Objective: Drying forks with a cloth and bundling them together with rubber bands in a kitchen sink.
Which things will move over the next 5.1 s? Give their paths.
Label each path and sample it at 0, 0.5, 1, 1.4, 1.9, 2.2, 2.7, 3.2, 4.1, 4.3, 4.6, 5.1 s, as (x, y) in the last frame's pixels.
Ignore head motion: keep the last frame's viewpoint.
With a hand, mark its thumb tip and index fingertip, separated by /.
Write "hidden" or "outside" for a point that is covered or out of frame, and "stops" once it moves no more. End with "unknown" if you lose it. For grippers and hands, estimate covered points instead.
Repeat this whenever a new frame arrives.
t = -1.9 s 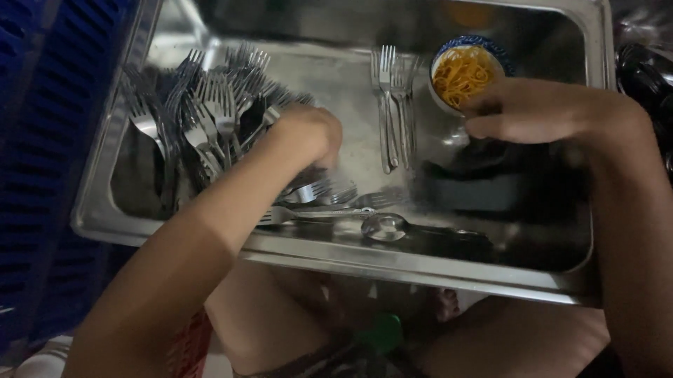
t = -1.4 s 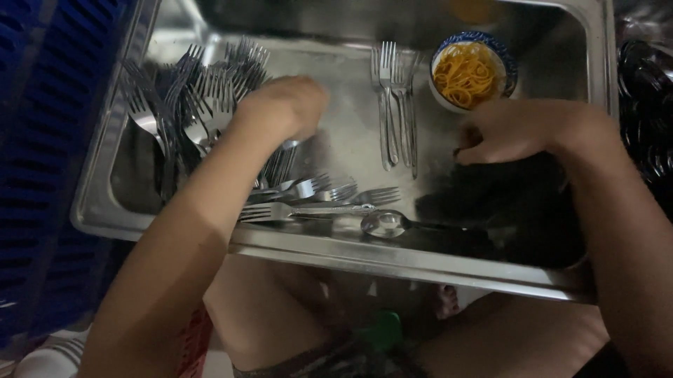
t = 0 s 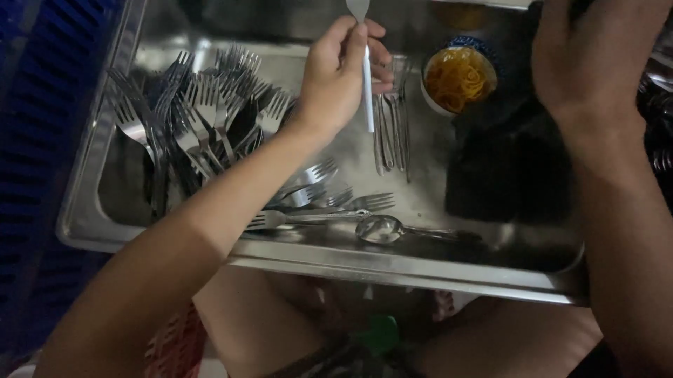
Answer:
dark drying cloth: hidden hidden hidden (467, 105) (447, 107) (444, 118) (448, 102) (456, 114) (473, 91) (447, 109) (432, 120) (435, 115)
steel fork with flat handle: (365, 58) (366, 46) (379, 51) (382, 80) (406, 85) (403, 86) (409, 93) (409, 87) (377, 76) (391, 80) (402, 76) (410, 93)
left hand: (362, 30)/(381, 37) (371, 37)/(383, 54) (376, 40)/(397, 52) (392, 57)/(399, 58) (418, 77)/(417, 89) (417, 80)/(414, 91) (423, 88)/(422, 102) (423, 90)/(421, 103) (386, 64)/(388, 71) (409, 88)/(408, 80) (412, 97)/(408, 71) (415, 116)/(411, 53)

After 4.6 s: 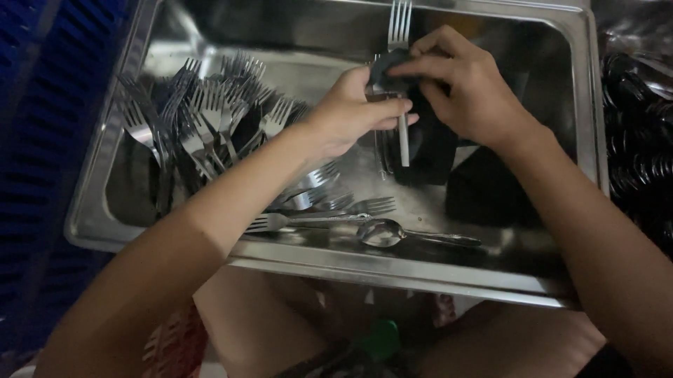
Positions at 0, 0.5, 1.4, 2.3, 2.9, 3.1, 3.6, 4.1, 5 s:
dark drying cloth: (431, 126) (434, 122) (493, 115) (477, 128) (477, 143) (474, 144) (463, 156) (452, 169) (431, 129)
steel fork with flat handle: (402, 84) (409, 100) (379, 106) (392, 126) (392, 126) (392, 126) (392, 126) hidden hidden
steel fork with tapered handle: hidden hidden hidden hidden hidden hidden hidden (399, 66) (394, 98)
left hand: (411, 104)/(408, 79) (414, 123)/(411, 61) (376, 116)/(371, 91) (379, 104)/(377, 88) (289, 125)/(274, 78) (282, 106)/(281, 78) (322, 77)/(339, 31) (366, 17)/(363, 7) (403, 101)/(401, 90)
right hand: (421, 77)/(396, 67) (429, 61)/(410, 40) (528, 1)/(529, 5) (483, 33)/(495, 28) (466, 55)/(480, 43) (465, 60)/(477, 49) (419, 98)/(421, 77) (384, 96)/(390, 111) (423, 75)/(398, 68)

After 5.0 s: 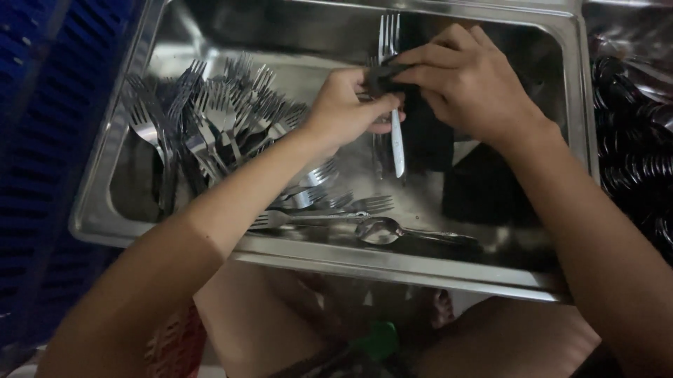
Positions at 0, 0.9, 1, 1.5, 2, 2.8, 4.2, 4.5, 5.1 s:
dark drying cloth: (429, 126) (426, 110) (426, 108) (423, 111) (424, 112) (429, 117) (422, 137) (438, 180) (458, 171)
steel fork with tapered handle: (393, 97) (395, 98) (394, 96) (394, 99) (395, 101) (400, 88) (380, 80) (367, 67) (370, 123)
left hand: (402, 99)/(400, 89) (404, 98)/(401, 98) (405, 97)/(405, 94) (405, 100)/(399, 100) (405, 102)/(402, 101) (408, 90)/(385, 63) (365, 58)/(377, 61) (350, 43)/(355, 55) (373, 105)/(371, 112)
right hand: (421, 74)/(397, 67) (436, 62)/(402, 54) (440, 58)/(405, 45) (432, 61)/(405, 58) (435, 61)/(406, 56) (425, 79)/(401, 58) (411, 97)/(386, 95) (457, 173)/(451, 186) (472, 134)/(492, 113)

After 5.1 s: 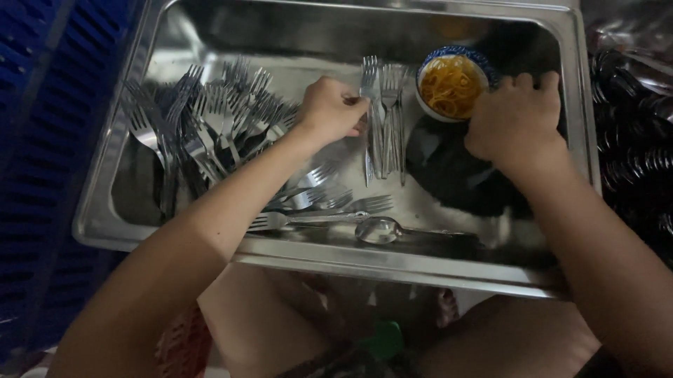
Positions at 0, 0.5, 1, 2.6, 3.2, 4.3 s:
dark drying cloth: (457, 168) (453, 168) (452, 167) (450, 170) (462, 110) (427, 105)
steel fork with tapered handle: (300, 185) (300, 185) hidden (370, 103) (378, 79) (392, 96)
left hand: (370, 103)/(369, 110) (366, 109)/(362, 96) (330, 197)/(314, 158) (351, 30)/(375, 26) (384, 63)/(398, 66) (401, 87)/(410, 99)
right hand: (471, 130)/(491, 109) (469, 133)/(489, 130) (470, 130)/(487, 143) (374, 127)/(388, 144) (487, 18)/outside (438, 56)/(405, 16)

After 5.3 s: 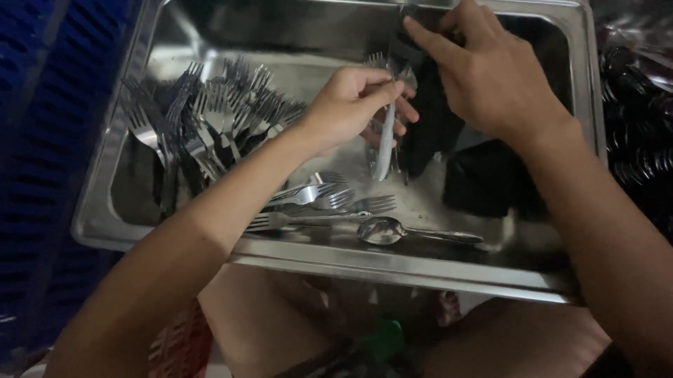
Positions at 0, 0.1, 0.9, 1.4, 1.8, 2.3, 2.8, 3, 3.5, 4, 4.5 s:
dark drying cloth: (431, 105) (433, 106) (437, 141) (435, 144) (431, 117) (437, 149) (439, 175) (438, 175) (436, 177) (449, 181) (450, 112)
steel fork with tapered handle: (394, 100) (395, 90) (380, 70) (382, 78) (386, 79) (375, 69) (377, 115) (374, 109) (383, 120) (383, 120) hidden
left hand: (404, 84)/(412, 98) (405, 79)/(412, 90) (370, 44)/(369, 40) (373, 54)/(373, 50) (371, 60)/(375, 56) (372, 58)/(370, 58) (371, 89)/(367, 84) (369, 95)/(365, 84) (347, 178)/(333, 161) (310, 151)/(297, 154) (377, 89)/(388, 77)
right hand: (446, 51)/(417, 9) (450, 39)/outside (418, 98)/(401, 108) (415, 105)/(390, 112) (430, 66)/(411, 56) (429, 133)/(410, 144) (454, 184)/(459, 208) (449, 184)/(455, 208) (447, 183)/(466, 200) (442, 173)/(468, 169) (441, 48)/(453, 34)

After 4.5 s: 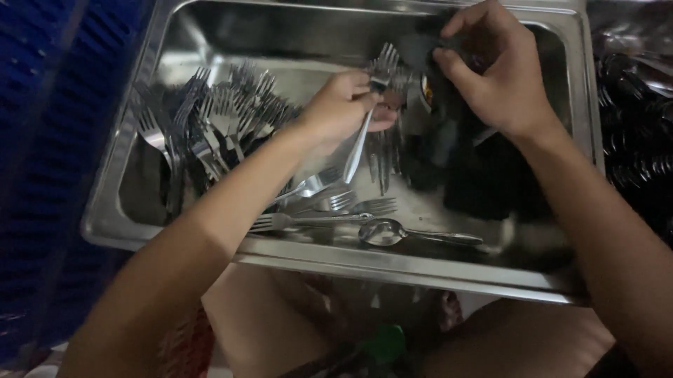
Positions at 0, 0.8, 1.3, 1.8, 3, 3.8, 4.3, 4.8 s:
dark drying cloth: (447, 116) (422, 111) (425, 112) (429, 111) (440, 152) (429, 134) (432, 169) (431, 172)
steel fork with tapered handle: (368, 112) (388, 96) (393, 100) (388, 90) (379, 77) (382, 86) (376, 81) (375, 114)
left hand: (377, 94)/(388, 82) (396, 90)/(385, 69) (401, 93)/(389, 75) (397, 86)/(390, 72) (379, 68)/(377, 65) (375, 77)/(375, 77) (368, 71)/(372, 71) (375, 104)/(370, 100)
right hand: (438, 55)/(449, 41) (417, 80)/(388, 58) (426, 81)/(393, 49) (429, 72)/(406, 36) (420, 66)/(398, 125) (403, 121)/(383, 106) (445, 182)/(453, 185) (446, 190)/(472, 172)

